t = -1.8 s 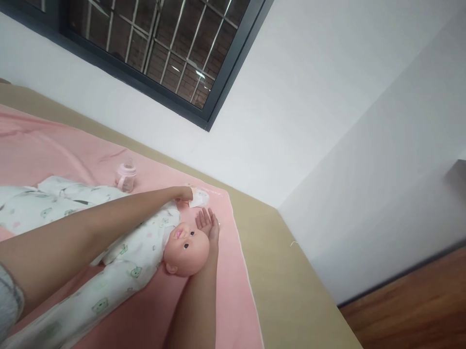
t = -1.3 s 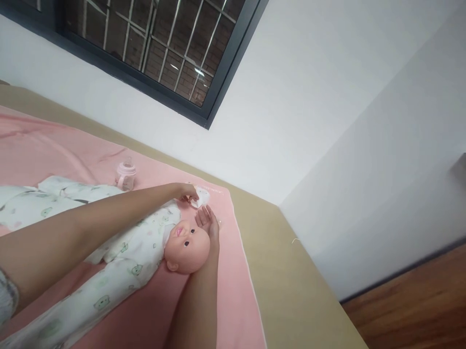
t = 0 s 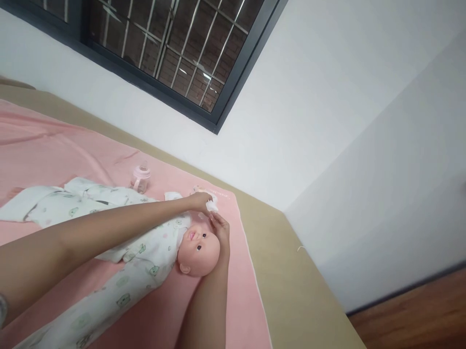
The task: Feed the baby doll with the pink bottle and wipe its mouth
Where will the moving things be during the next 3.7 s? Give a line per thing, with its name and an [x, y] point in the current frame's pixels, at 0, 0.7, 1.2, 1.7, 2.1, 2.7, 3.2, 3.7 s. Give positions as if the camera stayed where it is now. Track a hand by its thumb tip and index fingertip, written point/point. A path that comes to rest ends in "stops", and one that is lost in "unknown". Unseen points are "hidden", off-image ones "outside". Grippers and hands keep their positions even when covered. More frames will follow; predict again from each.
white wipe: [212, 205] [193, 212] [176, 234] [177, 234] [179, 231] [187, 225] [189, 227] [190, 230]
left hand: [210, 218]/[210, 208] [201, 213]/[204, 213] [189, 234]/[190, 236] [186, 234]/[187, 234] [185, 229]/[187, 230] [189, 225]/[191, 228] [192, 225]/[196, 231] [190, 227]/[196, 233]

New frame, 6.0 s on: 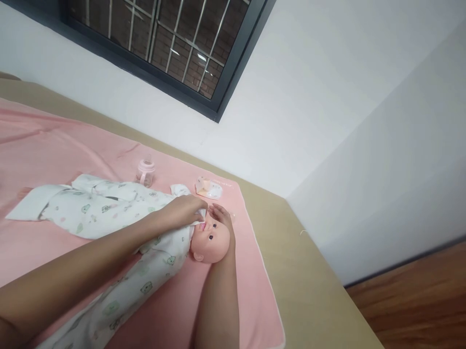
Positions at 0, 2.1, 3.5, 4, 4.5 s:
left hand: [197, 217]/[197, 221] [195, 223]/[200, 228] [199, 216]/[204, 221] [203, 221]/[206, 224] [203, 219]/[207, 223]

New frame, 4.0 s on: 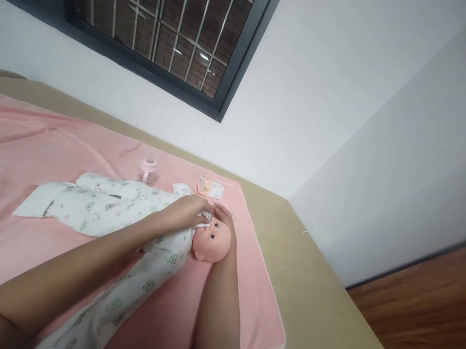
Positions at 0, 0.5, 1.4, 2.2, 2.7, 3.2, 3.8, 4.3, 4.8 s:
white wipe: [204, 220] [206, 218] [200, 201] [218, 206] [211, 186] [213, 190] stops
pink baby bottle: [149, 172] [149, 172] [149, 172] [149, 172] [149, 172] [149, 172] [145, 170] [145, 169] [141, 165]
left hand: [205, 220]/[208, 223] [205, 219]/[209, 223] [202, 196]/[208, 187] [175, 160]/[174, 157] [155, 152]/[154, 153] [146, 164]/[140, 153] [140, 178]/[150, 158] [145, 178]/[154, 160] [148, 174]/[146, 158]
right hand: [215, 212]/[216, 205] [214, 215]/[216, 204] [219, 209]/[211, 207] [229, 205]/[225, 204] [220, 197]/[219, 191] [232, 200]/[232, 196] [233, 211]/[243, 209] unknown

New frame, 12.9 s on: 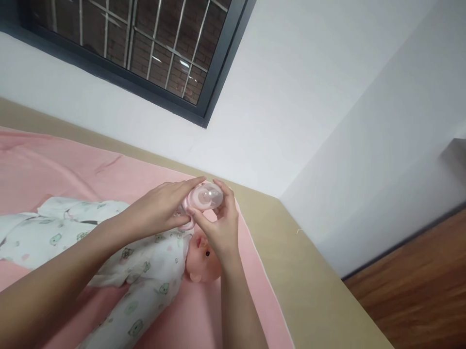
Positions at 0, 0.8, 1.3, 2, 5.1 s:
pink baby bottle: [194, 202] [143, 187] [136, 191] [138, 193] [134, 189]
clear bottle cap: [211, 195] [227, 221] stops
baby doll in white pajamas: [135, 254] [135, 254] [135, 254] [135, 254] [126, 248]
left hand: [190, 214]/[205, 184] [133, 192]/[147, 181] [131, 198]/[136, 183] [202, 205]/[204, 195] [133, 199]/[135, 174]
right hand: [192, 211]/[213, 182] [224, 222]/[232, 214] [220, 224]/[233, 216] [228, 218]/[234, 213] [193, 260]/[190, 247]

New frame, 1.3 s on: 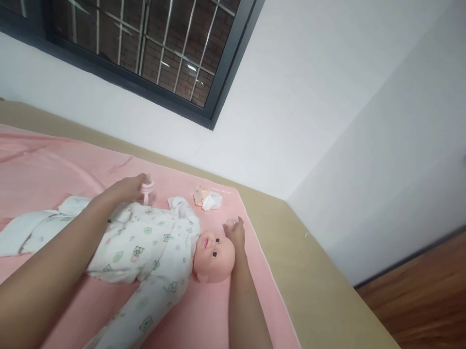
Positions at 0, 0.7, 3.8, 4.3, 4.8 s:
pink baby bottle: [146, 191] [149, 193] [145, 189] [145, 191] [158, 187]
left hand: [141, 198]/[146, 183] [209, 206]/[211, 196] [144, 199]/[146, 175] [145, 198]/[147, 188] [161, 190]/[167, 174]
right hand: [226, 225]/[240, 217] [235, 220]/[241, 215] [201, 260]/[197, 247] [192, 230]/[189, 236] [205, 264]/[202, 256]

